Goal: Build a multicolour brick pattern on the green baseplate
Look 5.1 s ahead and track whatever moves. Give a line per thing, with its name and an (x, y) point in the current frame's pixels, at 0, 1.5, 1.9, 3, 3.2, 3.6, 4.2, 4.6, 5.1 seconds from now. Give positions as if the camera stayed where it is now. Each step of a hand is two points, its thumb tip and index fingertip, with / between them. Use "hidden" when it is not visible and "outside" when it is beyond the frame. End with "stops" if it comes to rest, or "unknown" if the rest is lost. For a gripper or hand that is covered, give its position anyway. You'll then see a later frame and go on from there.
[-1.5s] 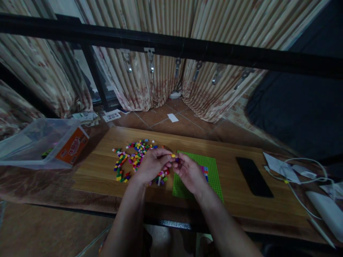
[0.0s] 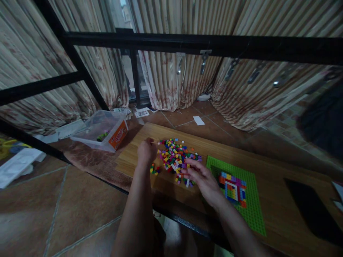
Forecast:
small white brick: hidden hidden (206, 167) hidden hidden (186, 156) hidden hidden hidden
left hand: (153, 146)/(154, 143) (203, 165)/(202, 166) (201, 163)/(201, 162) (205, 167)/(202, 166) (197, 163)/(197, 163) (163, 160)/(168, 159) (161, 156)/(166, 157) (163, 154)/(166, 156) (172, 150)/(176, 155)
right hand: (187, 168)/(186, 161) (205, 163)/(203, 167) (208, 162)/(205, 163) (203, 165)/(203, 170) (202, 166)/(201, 169) (180, 158)/(178, 158) (172, 142)/(169, 142) (173, 147)/(171, 147) (174, 144)/(174, 144)

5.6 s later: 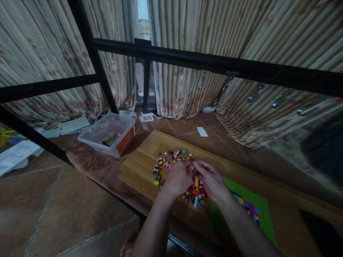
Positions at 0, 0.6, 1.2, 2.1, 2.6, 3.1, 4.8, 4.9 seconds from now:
left hand: (192, 168)/(195, 175) (168, 168)/(167, 168) (170, 165)/(168, 167) (172, 159)/(174, 162) (182, 158)/(185, 157) (192, 161)/(192, 159) (187, 158)/(186, 158) (187, 158)/(187, 159)
right hand: (195, 163)/(194, 165) (185, 167)/(182, 165) (180, 160)/(178, 162) (184, 159)/(180, 157) (189, 157)/(185, 155) (189, 158)/(187, 163) (193, 158)/(193, 158) (192, 157)/(190, 160)

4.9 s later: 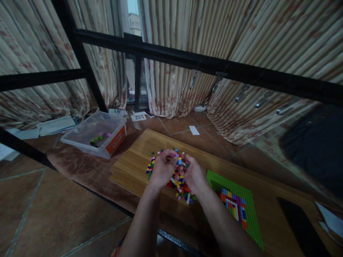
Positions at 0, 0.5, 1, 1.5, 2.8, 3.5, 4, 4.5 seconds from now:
left hand: (179, 157)/(179, 158) (179, 160)/(180, 158) (170, 164)/(176, 166) (178, 156)/(183, 165) (177, 159)/(180, 162) (168, 162)/(174, 164) (157, 152)/(159, 152) unknown

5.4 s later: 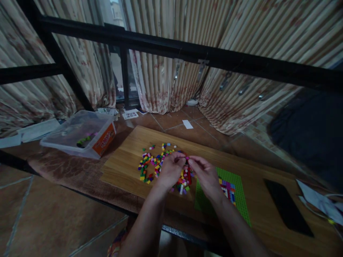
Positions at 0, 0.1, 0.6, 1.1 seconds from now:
small magenta brick: (187, 158) (190, 160) (198, 161) hidden
left hand: (187, 159)/(187, 158) (190, 161)/(191, 160) (200, 164)/(196, 162) (197, 164)/(195, 163)
right hand: (188, 161)/(187, 159) (191, 162)/(190, 162) (200, 164)/(198, 163) (200, 162)/(198, 165)

